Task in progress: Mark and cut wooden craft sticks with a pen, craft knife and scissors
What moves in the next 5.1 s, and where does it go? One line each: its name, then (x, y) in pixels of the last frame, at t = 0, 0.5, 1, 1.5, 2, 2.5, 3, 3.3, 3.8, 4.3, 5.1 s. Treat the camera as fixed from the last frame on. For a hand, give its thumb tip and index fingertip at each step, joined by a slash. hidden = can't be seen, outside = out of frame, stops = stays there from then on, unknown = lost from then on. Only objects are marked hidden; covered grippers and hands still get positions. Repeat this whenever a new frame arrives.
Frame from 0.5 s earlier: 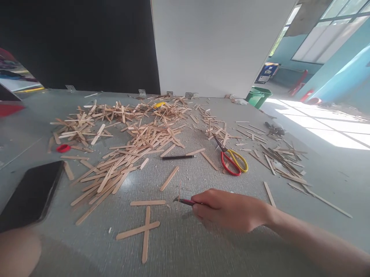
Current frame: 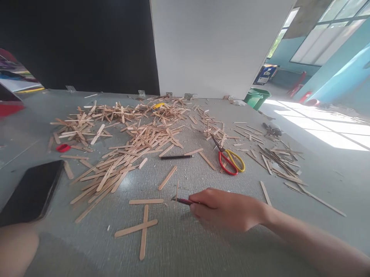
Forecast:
dark red craft knife: (185, 202) (192, 182) (192, 181) (201, 190) (203, 182) (195, 167) (221, 158) (217, 166) (222, 158) (215, 143) (249, 173)
marked wooden craft stick: hidden hidden (187, 168) (182, 162) (177, 155) (177, 159) (192, 197) (191, 197) (183, 188) (164, 150) hidden
right hand: (195, 210)/(205, 221) (193, 189)/(198, 201) (191, 187)/(197, 201) (208, 196)/(222, 206) (207, 182)/(203, 183) (206, 177)/(200, 180) (214, 150)/(203, 159) (205, 160)/(200, 171) (207, 161)/(208, 166) (218, 166)/(218, 169) (183, 207)/(188, 214)

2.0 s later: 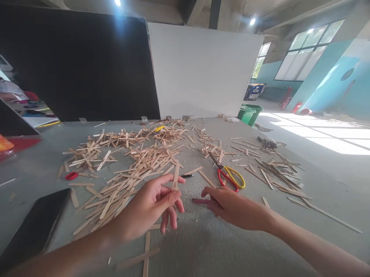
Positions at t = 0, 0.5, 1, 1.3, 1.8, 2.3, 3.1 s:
dark red craft knife: (202, 202) (194, 187) (214, 177) (212, 185) (217, 176) (212, 162) (245, 189)
marked wooden craft stick: (176, 176) (176, 180) (194, 218) (193, 219) (185, 209) (166, 171) hidden
left hand: (186, 189)/(185, 181) (181, 192)/(175, 203) (190, 212)/(174, 232) (187, 221)/(172, 234) (176, 219)/(171, 231) (160, 178)/(159, 185) (151, 188)/(165, 185)
right hand: (207, 202)/(204, 203) (206, 196)/(200, 200) (210, 169)/(202, 178) (202, 180)/(200, 191) (205, 180)/(207, 185) (218, 184)/(218, 187) (186, 229)/(191, 238)

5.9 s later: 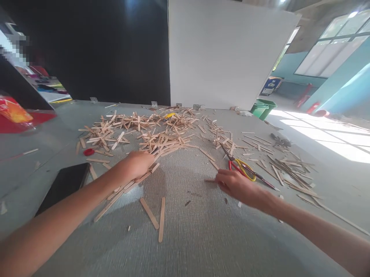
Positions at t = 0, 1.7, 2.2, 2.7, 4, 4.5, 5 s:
dark red craft knife: (263, 180) (263, 180) (263, 180) (263, 180) (263, 180) (256, 163) (250, 148)
marked wooden craft stick: hidden hidden hidden hidden (175, 167) (196, 190) (193, 187)
pile of wooden craft sticks: hidden (136, 169) (137, 169) (133, 165) (140, 160) stops
right hand: (219, 182)/(220, 190) (195, 147)/(196, 148) outside (145, 175)/(143, 177) (217, 165)/(214, 166) (251, 162)/(245, 162) (246, 154)/(246, 158)

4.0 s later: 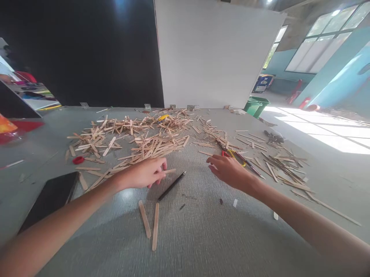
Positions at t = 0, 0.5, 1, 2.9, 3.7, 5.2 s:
dark red craft knife: (253, 169) (247, 158) (240, 148) (215, 169) (215, 168) (218, 185)
marked wooden craft stick: (168, 172) (190, 194) (188, 191) (189, 193) (189, 193) (184, 189)
left hand: (168, 175)/(163, 176) (186, 196)/(176, 205) (180, 196)/(180, 191) unknown
right hand: (211, 167)/(208, 167) (245, 161)/(239, 161) (238, 154)/(239, 158) (202, 170)/(199, 181) (205, 168)/(201, 185) (195, 183)/(201, 189)

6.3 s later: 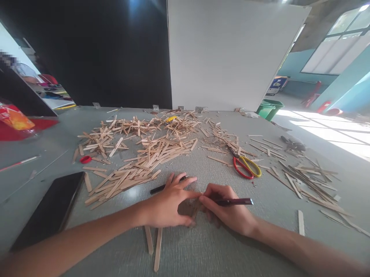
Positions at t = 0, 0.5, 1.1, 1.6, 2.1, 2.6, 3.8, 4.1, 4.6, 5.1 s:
dark red craft knife: (229, 202) (225, 199) (225, 202) (224, 203) (224, 207) stops
left hand: (193, 229)/(207, 201) (195, 232)/(204, 203) (196, 233)/(203, 206) (198, 233)/(205, 205) (198, 233)/(205, 207) (197, 233)/(204, 207) stops
right hand: (199, 199)/(206, 208) (196, 195)/(206, 210) (194, 198)/(205, 212) (195, 200)/(206, 214) (195, 203)/(209, 216) (198, 203)/(214, 213) (198, 202)/(212, 214) stops

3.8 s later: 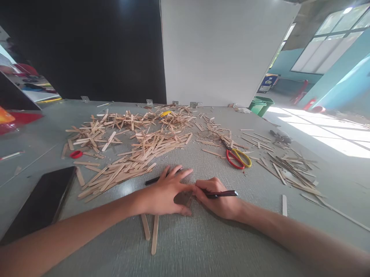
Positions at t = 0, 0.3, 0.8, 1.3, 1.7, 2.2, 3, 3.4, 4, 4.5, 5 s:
marked wooden craft stick: (189, 201) (190, 201) (190, 201) (190, 202) (189, 201) (190, 202) (189, 202) (186, 189) (187, 197) (191, 202) (191, 202)
black pen: (153, 181) (153, 181) (153, 181) (153, 181) (153, 181) (153, 181) (153, 181) (140, 191) (152, 177) stops
left hand: (193, 218)/(198, 197) (191, 220)/(198, 197) (192, 219)/(199, 196) (190, 219)/(198, 198) (190, 219)/(198, 196) (189, 218)/(197, 199) (190, 218)/(199, 196) (178, 189)/(186, 192) (187, 203)/(190, 184) (193, 219)/(200, 190) (193, 218)/(201, 190)
right hand: (193, 190)/(206, 200) (193, 188)/(206, 200) (192, 189)/(205, 199) (192, 188)/(204, 199) (193, 189)/(206, 200) (194, 191)/(206, 201) (193, 189)/(205, 201) (199, 181)/(206, 195) (192, 190)/(200, 195) (193, 190)/(203, 201) (191, 194)/(201, 202)

